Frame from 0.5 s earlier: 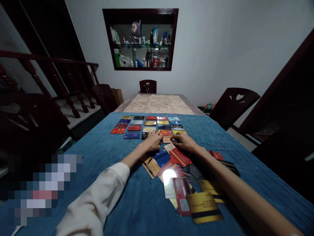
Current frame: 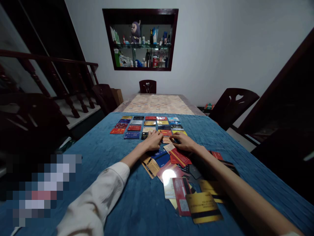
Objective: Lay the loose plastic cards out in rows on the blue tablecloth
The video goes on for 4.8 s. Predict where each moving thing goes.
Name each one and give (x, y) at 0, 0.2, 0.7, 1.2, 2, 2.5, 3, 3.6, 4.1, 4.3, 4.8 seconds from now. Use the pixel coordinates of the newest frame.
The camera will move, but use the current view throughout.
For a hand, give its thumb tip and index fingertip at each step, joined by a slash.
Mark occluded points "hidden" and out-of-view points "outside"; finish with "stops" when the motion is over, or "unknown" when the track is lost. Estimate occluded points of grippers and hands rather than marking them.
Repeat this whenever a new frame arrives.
cream card: (169, 148) (169, 148) (169, 148) (169, 148) (168, 154) (166, 156) (161, 154) (165, 152) (168, 146) stops
left hand: (159, 144)/(162, 141) (159, 143)/(162, 141) (159, 143)/(163, 141) (161, 151)/(176, 146) (158, 158)/(166, 158) (156, 158)/(159, 158) (150, 155)/(157, 153) (155, 155)/(163, 152) (162, 152)/(165, 152) (161, 150)/(164, 151) (159, 151)/(166, 152)
right hand: (172, 143)/(169, 141) (172, 142)/(169, 141) (172, 142)/(169, 140) (176, 148)/(175, 145) (175, 156)/(175, 154) (177, 159)/(175, 154) (165, 163)/(164, 153) (171, 154)/(168, 152) (174, 148)/(172, 149) (175, 148)/(172, 148) (175, 146)/(173, 146)

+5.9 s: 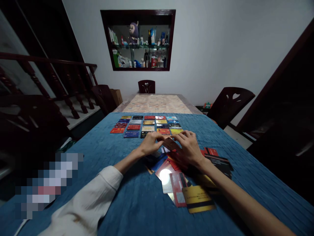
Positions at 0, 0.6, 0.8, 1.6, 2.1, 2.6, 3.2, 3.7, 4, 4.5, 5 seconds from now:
cream card: (170, 144) (170, 139) (169, 138) (167, 138) (167, 138) (159, 132) (149, 124) stops
left hand: (163, 141)/(166, 143) (161, 138)/(164, 139) (161, 138)/(163, 138) (158, 141)/(164, 131) (158, 141)/(165, 134) (152, 138)/(157, 129) (144, 130)/(147, 126) (142, 130)/(143, 130) stops
right hand: (171, 142)/(170, 138) (172, 144)/(174, 135) (171, 145)/(174, 135) (175, 142)/(173, 134) (174, 143)/(171, 135) (166, 137)/(164, 131) (156, 130)/(155, 128) (154, 130)/(154, 129) stops

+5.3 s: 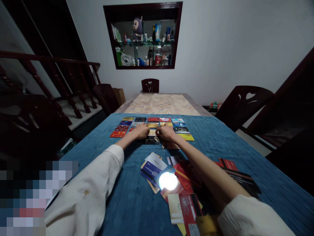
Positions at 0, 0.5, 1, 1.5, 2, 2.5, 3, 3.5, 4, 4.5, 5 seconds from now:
red card with gold stripes: (186, 176) (186, 176) (186, 176) (186, 176) (189, 177) (191, 176) (191, 166) (189, 164) (190, 165) (189, 161) (188, 161)
left hand: (145, 134)/(147, 136) (152, 134)/(154, 135) (169, 148)/(170, 151) (178, 173)/(181, 170) (177, 178)/(180, 174) (182, 177)/(183, 177) (182, 166)/(182, 172) (174, 164)/(184, 166) (180, 162)/(184, 165) (177, 157)/(180, 159) (177, 156)/(180, 158)
right hand: (158, 134)/(156, 134) (166, 133)/(163, 134) (182, 147)/(179, 148) (192, 166)/(189, 163) (193, 185)/(191, 176) (201, 184)/(193, 177) (200, 170)/(192, 166) (200, 168)/(192, 160) (199, 166)/(192, 159) (199, 165)/(195, 155) (199, 164)/(195, 155)

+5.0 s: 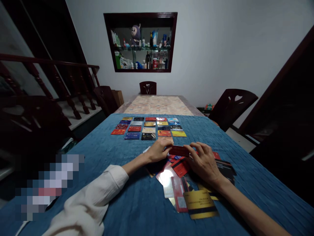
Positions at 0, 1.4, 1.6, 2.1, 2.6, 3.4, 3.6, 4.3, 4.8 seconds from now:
red card with gold stripes: (179, 151) (173, 144) (167, 141) (148, 132) (136, 127) stops
left hand: (170, 148)/(173, 150) (166, 146)/(171, 137) (161, 143)/(165, 135) (144, 138)/(147, 130) (132, 131)/(135, 127) (129, 132)/(132, 130) (129, 132)/(132, 131) (128, 132)/(131, 132) (135, 129)/(137, 129)
right hand: (188, 153)/(185, 146) (181, 148)/(177, 138) (174, 146)/(171, 136) (157, 137)/(154, 129) (144, 131)/(143, 128) (140, 131)/(140, 131) (139, 132)/(140, 131) (139, 131)/(139, 130) (145, 129)/(143, 129)

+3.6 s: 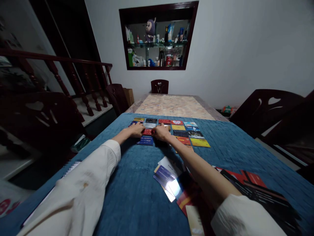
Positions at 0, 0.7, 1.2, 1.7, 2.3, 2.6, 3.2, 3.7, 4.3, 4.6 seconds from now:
red card with black stripe: (208, 188) (208, 188) (208, 188) (208, 188) (208, 188) (208, 188) (211, 190) (213, 184) (210, 178) (210, 176)
left hand: (141, 135)/(144, 133) (140, 135)/(143, 134) (148, 133)/(150, 132) (165, 141)/(166, 144) (199, 176)/(194, 174) (217, 202)/(204, 185) (212, 200)/(203, 185) (208, 190)/(200, 193) (194, 176)/(204, 180) (196, 174)/(201, 178)
right hand: (152, 135)/(152, 134) (152, 135)/(152, 133) (159, 133)/(157, 132) (178, 142)/(177, 143) (210, 171)/(206, 169) (215, 186)/(206, 178) (218, 198)/(207, 181) (224, 186)/(214, 183) (223, 182)/(212, 172) (223, 182)/(215, 170)

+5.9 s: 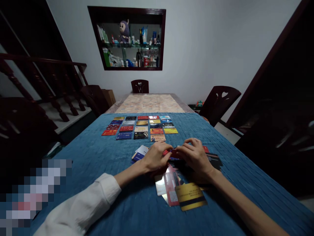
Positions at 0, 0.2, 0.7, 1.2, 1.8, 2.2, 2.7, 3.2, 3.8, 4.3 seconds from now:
red card with black stripe: (172, 152) (172, 153) (173, 153) (172, 149) (172, 148) (171, 147) (168, 142) (156, 129) (145, 117) (143, 116)
left hand: (170, 153)/(174, 152) (171, 155)/(173, 156) (168, 152)/(169, 155) (162, 147)/(165, 149) (161, 149)/(168, 144) (161, 150)/(168, 143) (159, 145)/(165, 135) (147, 134)/(152, 125) (139, 122)/(142, 117) (138, 119)/(140, 116)
right hand: (178, 151)/(174, 150) (176, 152)/(173, 153) (178, 153)/(173, 149) (181, 151)/(176, 145) (180, 150)/(176, 143) (179, 148)/(176, 142) (175, 144)/(172, 137) (162, 132)/(158, 124) (151, 121)/(149, 116) (148, 118)/(147, 116)

